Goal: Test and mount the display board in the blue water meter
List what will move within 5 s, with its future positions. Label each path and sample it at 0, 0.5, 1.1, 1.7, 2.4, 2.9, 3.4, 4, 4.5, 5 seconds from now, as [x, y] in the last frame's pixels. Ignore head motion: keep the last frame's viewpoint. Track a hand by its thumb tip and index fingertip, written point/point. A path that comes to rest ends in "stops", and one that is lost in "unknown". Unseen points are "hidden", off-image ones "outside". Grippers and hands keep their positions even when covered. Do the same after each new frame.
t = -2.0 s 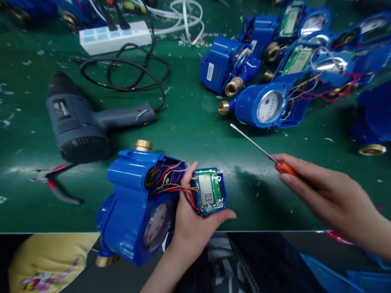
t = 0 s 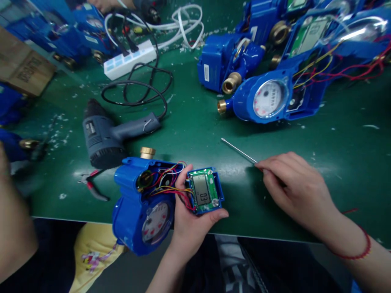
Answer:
orange-handled screwdriver: [255, 163] [255, 163] [255, 163] [255, 163] [255, 163] [255, 163] [271, 176] [264, 176] [264, 176] [259, 165]
display board in blue casing: [205, 190] [204, 189] [202, 193] [195, 184] [187, 183] [190, 183] [198, 187] [195, 189] [192, 185] [200, 188]
blue water meter body: [147, 205] [148, 206] [145, 207] [140, 208] [136, 206] [139, 209] stops
left hand: [230, 211]/[190, 167] [219, 199]/[190, 168] [227, 205]/[187, 167] [215, 197]/[172, 166] [208, 192]/[159, 169] [209, 190]/[162, 169] [215, 196]/[176, 170] [214, 197]/[176, 168] [209, 196]/[183, 168] [217, 203]/[179, 168]
right hand: [263, 172]/[257, 169] [223, 217]/[209, 217] [226, 210]/[224, 219] [217, 193]/[205, 174] [210, 184]/[194, 168] [210, 184]/[194, 170] [214, 192]/[206, 174] [209, 193]/[181, 168] [202, 195]/[156, 187] [256, 167]/[256, 163]

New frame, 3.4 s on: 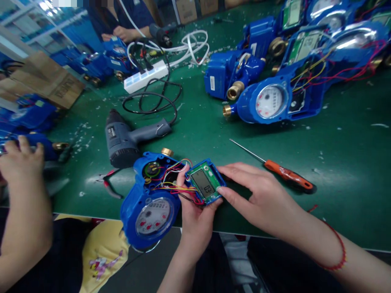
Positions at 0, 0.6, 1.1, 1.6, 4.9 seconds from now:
orange-handled screwdriver: [278, 173] [269, 169] [269, 169] [266, 162] hidden
right hand: [222, 186]/[214, 170] [217, 188]/[191, 162] [210, 189]/[169, 179] [262, 164]/[262, 161] [250, 192]/[256, 177]

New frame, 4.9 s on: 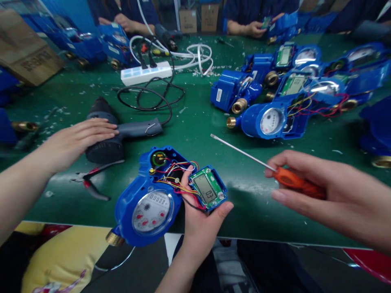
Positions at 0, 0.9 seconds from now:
display board in blue casing: [208, 189] [186, 136]
left hand: [232, 197]/[191, 167] [120, 195]/[112, 165]
right hand: [268, 196]/[266, 184] [204, 142]/[206, 126]

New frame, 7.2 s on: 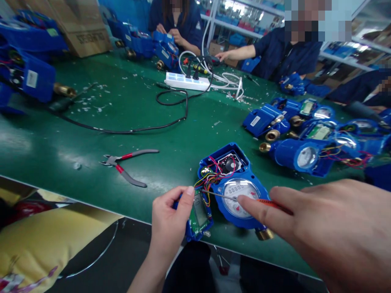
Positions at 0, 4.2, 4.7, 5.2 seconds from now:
orange-handled screwdriver: [257, 201] [256, 185] [252, 182] [253, 180]
left hand: [193, 188]/[195, 205] [210, 236]/[197, 192] stops
right hand: [265, 228]/[242, 202] [279, 198]/[250, 192] [279, 193]/[246, 190] [276, 181]/[239, 182]

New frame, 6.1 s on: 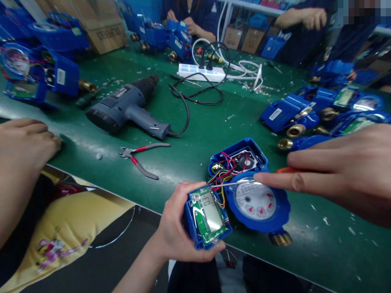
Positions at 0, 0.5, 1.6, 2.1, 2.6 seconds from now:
left hand: [223, 242]/[206, 185] [224, 260]/[207, 186] [226, 251]/[210, 187] [225, 253]/[210, 189] [226, 259]/[209, 189]

